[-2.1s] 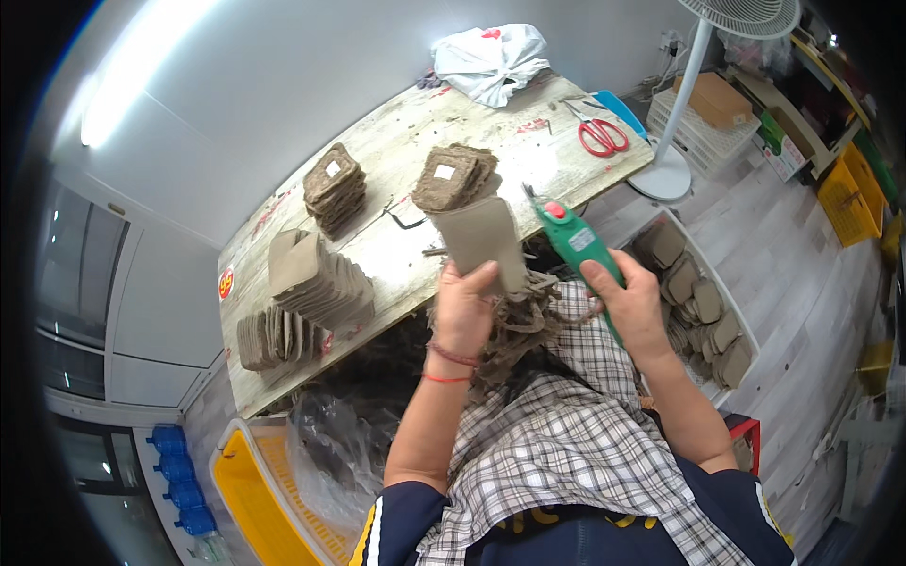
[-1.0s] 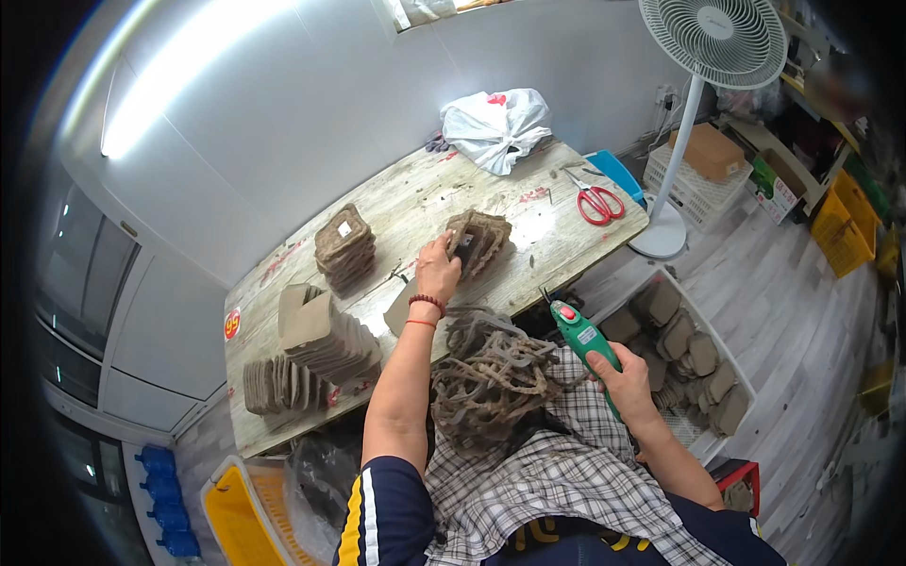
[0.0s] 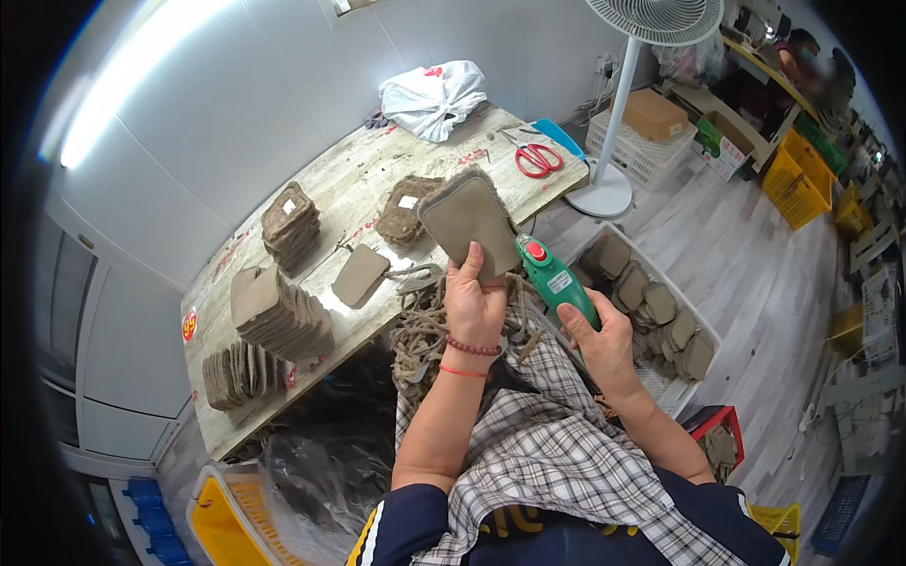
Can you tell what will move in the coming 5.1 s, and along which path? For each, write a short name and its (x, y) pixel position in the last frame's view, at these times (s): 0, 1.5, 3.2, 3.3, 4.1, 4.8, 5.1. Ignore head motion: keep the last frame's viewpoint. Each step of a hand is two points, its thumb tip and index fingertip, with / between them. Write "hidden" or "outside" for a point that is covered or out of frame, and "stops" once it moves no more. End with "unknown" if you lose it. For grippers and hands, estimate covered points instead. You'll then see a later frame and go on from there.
green electric scissors: (558, 284) (563, 324) (548, 296) (548, 296) (543, 289) (559, 265) (567, 268)
brown fabric pad: (469, 224) (486, 334) (361, 270) stops
brown fabric pad: (406, 208) (406, 208) (418, 201) (418, 201) (435, 226) (489, 257) (474, 256)
left hand: (473, 246)/(466, 231) (475, 339)/(473, 312) (415, 222)/(401, 204) (416, 221)/(402, 203) (437, 235)/(428, 223) (495, 270)/(486, 253) (481, 270)/(473, 251)
right hand: (562, 307)/(568, 295) (575, 340)/(573, 331) (560, 302)/(558, 312) (561, 303)/(558, 313) (549, 309)/(553, 302) (563, 284)/(565, 280) (572, 287)/(572, 285)

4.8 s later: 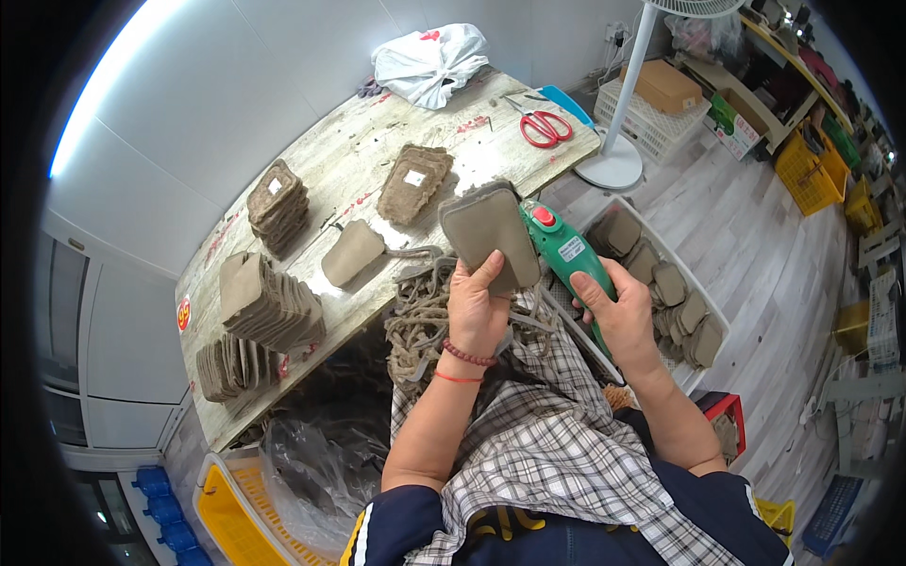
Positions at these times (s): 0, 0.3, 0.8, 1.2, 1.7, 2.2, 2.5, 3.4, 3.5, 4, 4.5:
green electric scissors: (569, 252) (578, 254) (560, 282) (570, 273) (564, 275) (570, 258) (585, 270) (575, 294) (577, 296) (562, 308) (538, 297)
brown fabric pad: (490, 238) (473, 237) (467, 234) (465, 233) (472, 237) (495, 245) (490, 255) (484, 306) (473, 301) (465, 304) (472, 322)
left hand: (497, 254)/(487, 233) (481, 253)/(472, 232) (479, 248)/(465, 228) (475, 246)/(462, 228) (485, 248)/(471, 231) (506, 261)/(496, 239) (493, 269)/(487, 244) (472, 314)/(479, 286) (460, 301)/(463, 278) (453, 286)/(453, 278) (475, 307)/(478, 292)
right hand: (574, 275)/(576, 268) (583, 278)/(583, 272) (562, 307)/(575, 287) (573, 299)/(584, 283) (566, 304)/(582, 281) (577, 283)/(581, 273) (598, 291)/(592, 289) (589, 307)/(588, 310) (591, 308)/(590, 313) (579, 319)/(574, 317) (554, 309)/(551, 305)

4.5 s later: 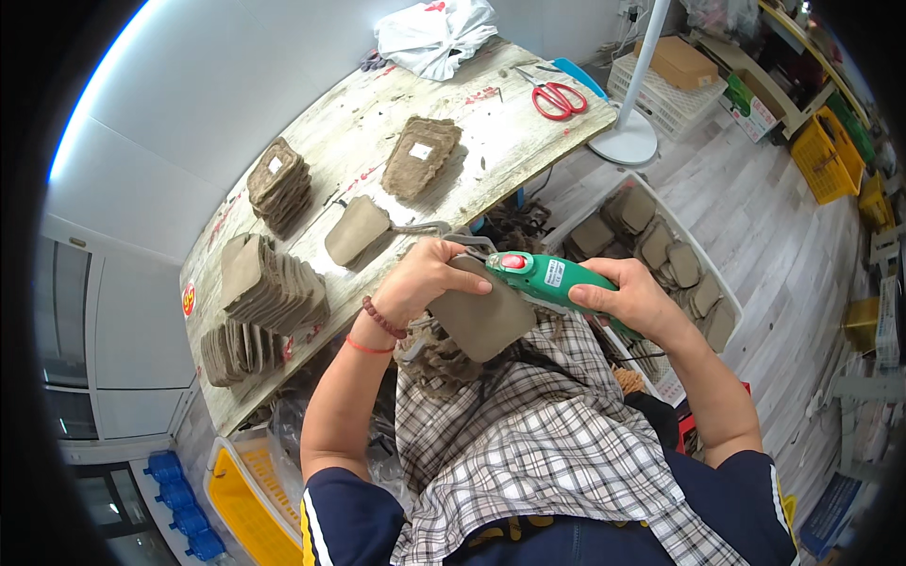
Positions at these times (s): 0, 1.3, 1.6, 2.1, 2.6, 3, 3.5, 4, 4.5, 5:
green electric scissors: (552, 277) (559, 249) (554, 249) (567, 246) (588, 233) (595, 264) (581, 262) (582, 271) (567, 280) (554, 243)
brown fabric pad: (481, 308) (355, 223) stops
brown fabric pad: (419, 156) (382, 142) (427, 174) (473, 193) (493, 226) (490, 246) (487, 275) (459, 270) (481, 290) (440, 256)
left hand: (486, 287)/(488, 271) (385, 161)/(380, 144) (426, 183)/(416, 173) (483, 209)/(471, 192) (499, 241)/(492, 215) (482, 260)/(483, 223) (475, 283)/(481, 250) (445, 251)/(446, 240) (479, 274)/(481, 257) (421, 238)/(421, 218)
right hand: (569, 291)/(566, 286) (571, 268)/(568, 269) (560, 273)/(565, 263) (572, 272)/(577, 261) (599, 258)/(597, 249) (606, 287)/(613, 261) (594, 278)/(592, 274) (598, 285)/(590, 290) (583, 297)/(580, 287) (570, 262)/(567, 266)

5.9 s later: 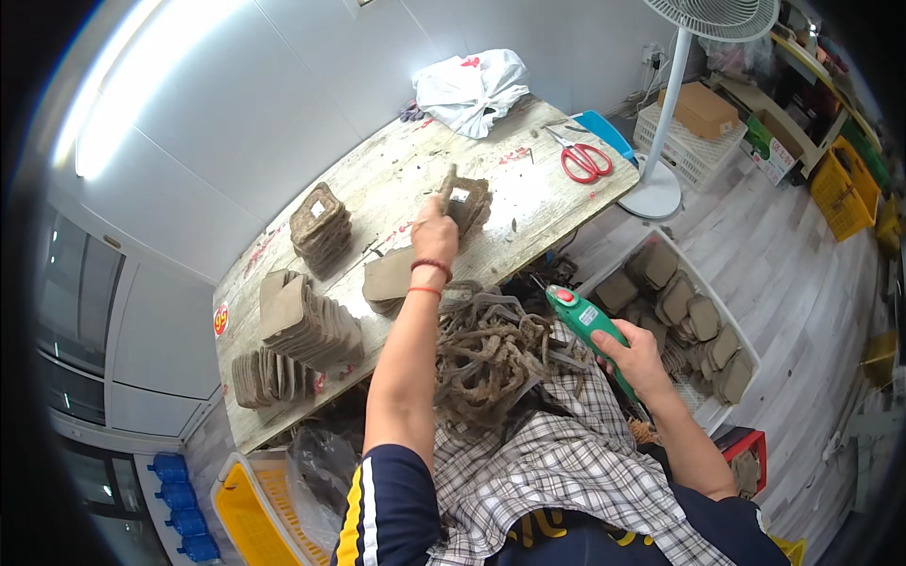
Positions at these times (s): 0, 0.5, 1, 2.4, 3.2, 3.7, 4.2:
green electric scissors: (587, 320) (581, 315) (585, 300) (597, 336) (585, 344) (560, 331) (595, 314)
brown fabric pad: (446, 191) (476, 240) (507, 260) (503, 340) (499, 347) (500, 359) (409, 267)
left hand: (442, 217)/(442, 198) (474, 248)/(470, 236) (515, 276)/(507, 256) (491, 347)/(497, 320) (497, 333)/(499, 316) (500, 347)/(507, 326) (397, 245)/(379, 225)
right hand: (595, 336)/(594, 337) (583, 338)/(590, 327) (588, 327)/(596, 312) (609, 350)/(607, 346) (598, 361)/(595, 349) (575, 344)/(572, 338) (606, 326)/(599, 334)

